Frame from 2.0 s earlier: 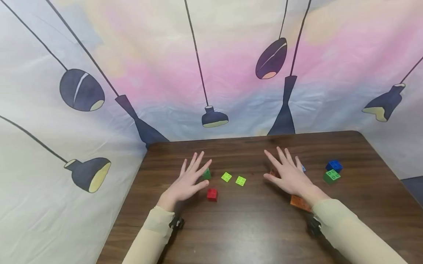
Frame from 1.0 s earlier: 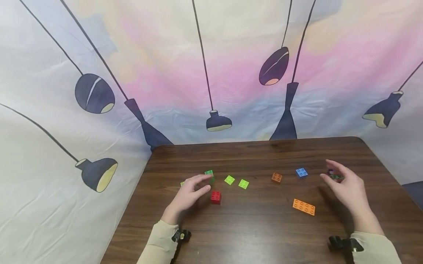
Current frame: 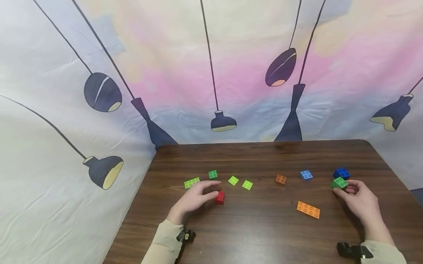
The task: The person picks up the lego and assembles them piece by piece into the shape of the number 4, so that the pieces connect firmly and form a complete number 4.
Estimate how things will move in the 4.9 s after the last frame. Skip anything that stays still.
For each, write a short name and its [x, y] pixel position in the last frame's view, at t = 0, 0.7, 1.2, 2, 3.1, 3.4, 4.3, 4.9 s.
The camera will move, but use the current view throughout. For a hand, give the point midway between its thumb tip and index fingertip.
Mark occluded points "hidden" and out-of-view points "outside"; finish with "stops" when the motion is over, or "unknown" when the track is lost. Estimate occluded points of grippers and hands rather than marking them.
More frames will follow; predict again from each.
green square lego brick: [339, 183] [287, 184] [255, 201] [255, 202] [255, 202] [255, 202] [255, 202] [253, 207]
red square lego brick: [220, 197] [220, 197] [220, 198] [219, 197] [219, 197] [220, 195] [247, 194] [253, 198]
left hand: [214, 189] [215, 190] [216, 195] [214, 199] [215, 199] [216, 196] [242, 195] [249, 200]
right hand: [340, 185] [284, 187] [252, 203] stops

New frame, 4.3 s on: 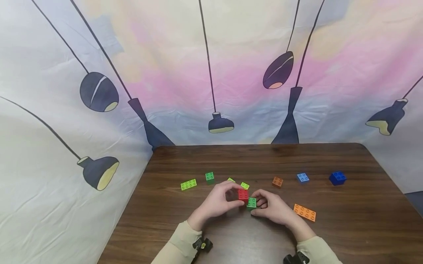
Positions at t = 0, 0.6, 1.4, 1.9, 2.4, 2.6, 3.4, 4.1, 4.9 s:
red square lego brick: [243, 196] [250, 200] stops
left hand: [239, 198] [246, 202] stops

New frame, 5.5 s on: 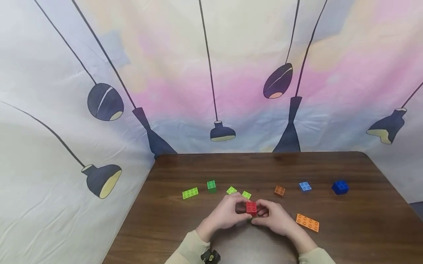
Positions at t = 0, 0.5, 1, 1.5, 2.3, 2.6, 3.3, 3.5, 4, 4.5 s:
left hand: [247, 212] [246, 212] [245, 213] [232, 199] [187, 184] [188, 189] [190, 192] stops

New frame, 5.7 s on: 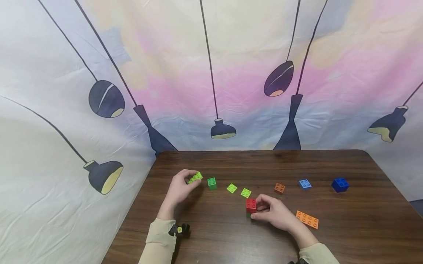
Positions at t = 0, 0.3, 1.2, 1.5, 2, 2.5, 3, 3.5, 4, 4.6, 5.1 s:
long lime green lego brick: [195, 178] [199, 179] [234, 199] [242, 199] [245, 201] stops
left hand: [194, 177] [200, 179] [237, 200] [244, 202] [247, 204] stops

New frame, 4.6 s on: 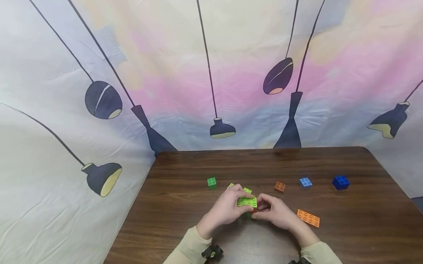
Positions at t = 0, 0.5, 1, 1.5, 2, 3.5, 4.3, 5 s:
left hand: [250, 204] [249, 204] [238, 203] [235, 204] stops
right hand: [249, 211] [249, 211] [249, 212] [249, 211] [249, 211] [306, 219] [310, 223] [308, 218]

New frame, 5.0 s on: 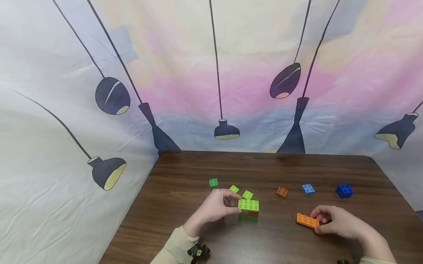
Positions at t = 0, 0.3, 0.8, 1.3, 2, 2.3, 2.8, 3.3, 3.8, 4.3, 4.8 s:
long orange lego brick: [307, 221] [307, 220] [304, 213] [286, 207] [258, 201] [248, 201] [244, 202] stops
right hand: [309, 224] [309, 223] [305, 217] [286, 211] [258, 205] [248, 205] [244, 206] stops

